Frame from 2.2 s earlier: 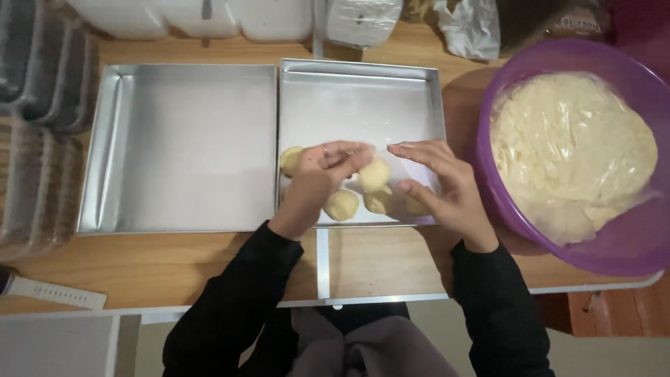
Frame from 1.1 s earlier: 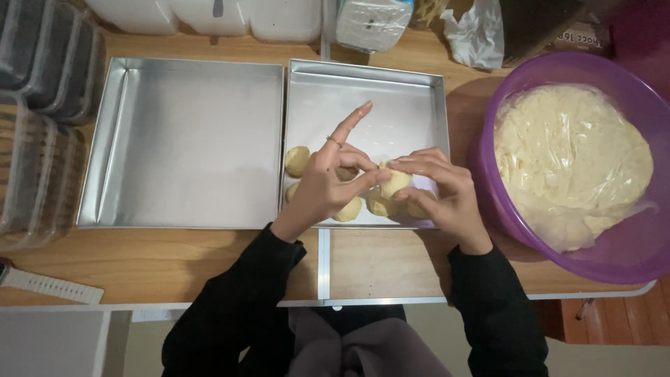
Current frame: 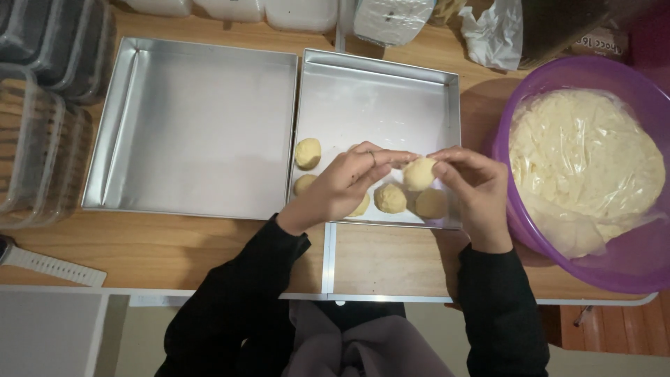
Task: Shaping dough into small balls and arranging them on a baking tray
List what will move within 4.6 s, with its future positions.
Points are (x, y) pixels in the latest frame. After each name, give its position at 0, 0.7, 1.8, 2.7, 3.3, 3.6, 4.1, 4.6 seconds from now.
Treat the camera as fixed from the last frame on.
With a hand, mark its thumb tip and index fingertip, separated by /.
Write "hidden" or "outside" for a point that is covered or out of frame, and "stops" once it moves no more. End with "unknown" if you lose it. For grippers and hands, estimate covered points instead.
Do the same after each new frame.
pale yellow dough ball: (419, 174) (414, 153) (430, 206) (417, 246) (395, 251) (404, 206) (405, 198) (441, 161)
left hand: (390, 164)/(413, 154) (405, 166)/(399, 141) (399, 193)/(405, 192) (410, 248)/(440, 181) (401, 246)/(395, 243) (405, 197)/(408, 185) (405, 192)/(397, 147) (393, 154)/(390, 133)
right hand: (431, 166)/(433, 161) (445, 150)/(427, 157) (456, 206)/(454, 214) (428, 255)/(426, 253) (404, 247)/(411, 181) (429, 206)/(424, 192) (409, 208)/(411, 186) (444, 168)/(453, 156)

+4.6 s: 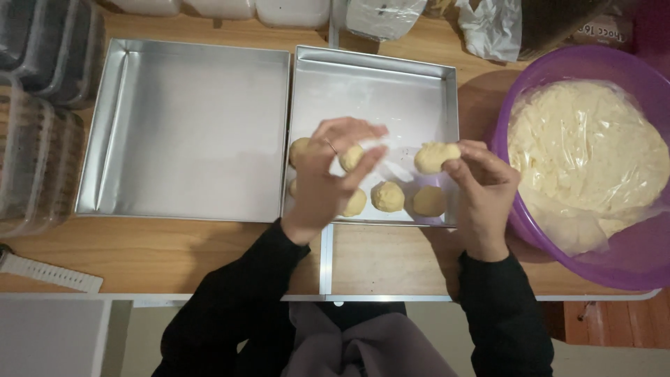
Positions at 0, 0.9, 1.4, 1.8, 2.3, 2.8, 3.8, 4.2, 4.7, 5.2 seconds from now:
pale yellow dough ball: (435, 157) (422, 171) (429, 239) (411, 249) (413, 243) (389, 255) (392, 196) (419, 172) (419, 166) (416, 185)
left hand: (385, 152)/(382, 130) (390, 170)/(395, 162) (390, 203)/(402, 231) (406, 228)/(425, 200) (412, 243)/(436, 192) (403, 255)/(417, 208) (402, 186)/(386, 136) (385, 151)/(385, 124) (408, 182)/(401, 154) (402, 188)/(404, 171)
right hand: (438, 164)/(448, 152) (445, 170)/(460, 156) (459, 226)/(449, 238) (438, 249)/(433, 257) (426, 252)/(430, 254) (395, 259)/(409, 194) (404, 196)/(406, 183) (431, 165)/(436, 158) (433, 160)/(434, 151) (431, 177)/(431, 174)

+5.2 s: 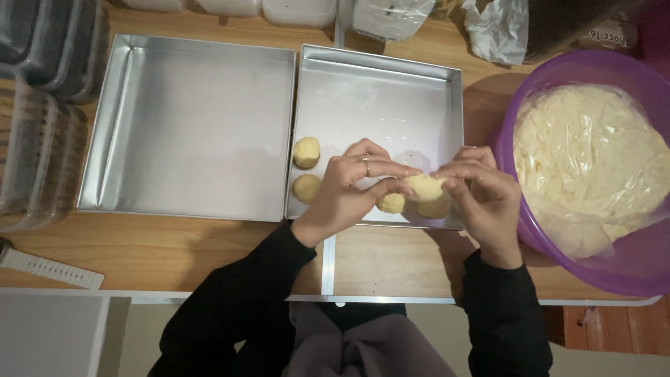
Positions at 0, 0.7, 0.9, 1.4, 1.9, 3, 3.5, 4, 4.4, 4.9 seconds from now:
pale yellow dough ball: (424, 187) (439, 232) (444, 254) (422, 258) (409, 262) (411, 172) (442, 170) (425, 169) (421, 163) (428, 168)
left hand: (410, 190)/(412, 174) (410, 208)/(426, 217) (417, 233)/(420, 229) (424, 258)/(431, 248) (422, 262)/(448, 212) (413, 177)/(401, 145) (417, 190)/(412, 163) (416, 185)/(405, 153) (408, 175)/(402, 153) (407, 174)/(409, 160)
right hand: (438, 180)/(438, 177) (484, 236)/(473, 241) (476, 237)/(478, 245) (430, 259)/(446, 199) (416, 258)/(430, 172) (421, 186)/(426, 176) (456, 163)/(463, 161) (442, 168)/(448, 168) (435, 173)/(446, 159) (438, 173)/(451, 166)

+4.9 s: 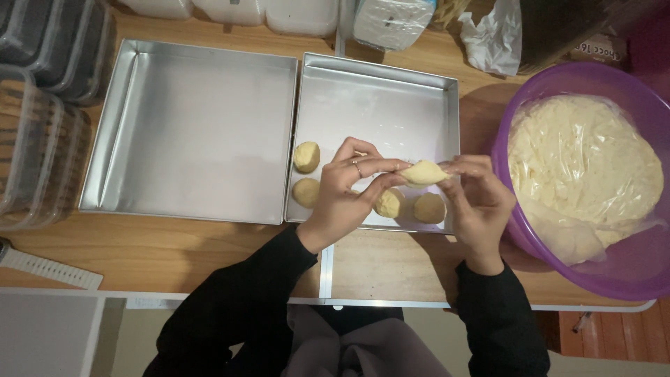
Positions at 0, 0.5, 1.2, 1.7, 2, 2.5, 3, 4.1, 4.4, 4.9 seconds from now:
pale yellow dough ball: (424, 173) (427, 182) (441, 268) (437, 263) (420, 271) (407, 265) (401, 207) (402, 204) (405, 202) (418, 176)
left hand: (404, 178)/(405, 164) (394, 176)/(404, 180) (408, 236)/(422, 246) (411, 233)/(416, 250) (415, 255)/(424, 237) (416, 265)/(432, 223) (411, 202)/(417, 165) (403, 201)/(395, 132) (397, 185)/(388, 110) (407, 186)/(403, 164)
right hand: (433, 178)/(446, 170) (449, 183)/(449, 181) (474, 265)/(457, 269) (474, 275)/(476, 265) (450, 271)/(470, 250) (413, 262)/(438, 200) (520, 156)/(523, 146) (396, 217)/(398, 187) (402, 208)/(412, 191) (430, 171)/(436, 168)

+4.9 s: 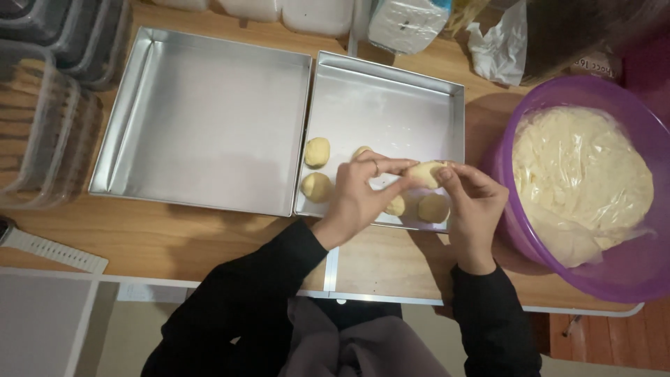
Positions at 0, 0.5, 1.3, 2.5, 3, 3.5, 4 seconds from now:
pale yellow dough ball: (426, 174) (425, 169) (429, 235) (404, 249) (396, 195) (409, 195) (432, 178)
left hand: (416, 182)/(413, 161) (407, 168)/(408, 156) (412, 225)/(417, 221) (413, 248)/(436, 202) (405, 180)/(407, 153) (411, 175)/(413, 173) (421, 194)/(419, 163)
right hand: (437, 169)/(443, 167) (434, 176)/(445, 161) (441, 234)/(443, 242) (418, 211)/(442, 162) (402, 215)/(408, 178) (419, 202)/(423, 190) (444, 176)/(452, 170)

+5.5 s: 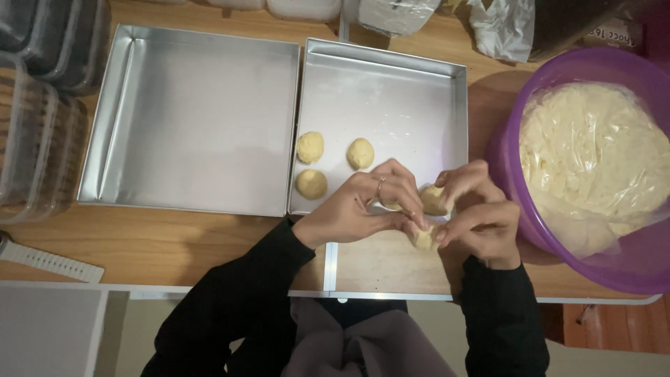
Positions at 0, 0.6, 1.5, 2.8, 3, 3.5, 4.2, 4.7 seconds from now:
pale yellow dough ball: (425, 237) (406, 251) (359, 135) (356, 133) (354, 133) (355, 135) (389, 185) (398, 186)
left hand: (417, 231)/(425, 223) (416, 257)/(441, 212) (351, 121)/(353, 113) (348, 116)/(353, 109) (347, 114)/(350, 108) (351, 115)/(353, 109) (397, 162)/(394, 147) (406, 173)/(405, 164)
right hand: (443, 239)/(441, 241) (415, 254)/(433, 189) (508, 148)/(515, 126) (525, 189)/(529, 174) (477, 217)/(453, 174) (463, 236)/(466, 173) (389, 201)/(403, 164) (406, 181)/(411, 160)

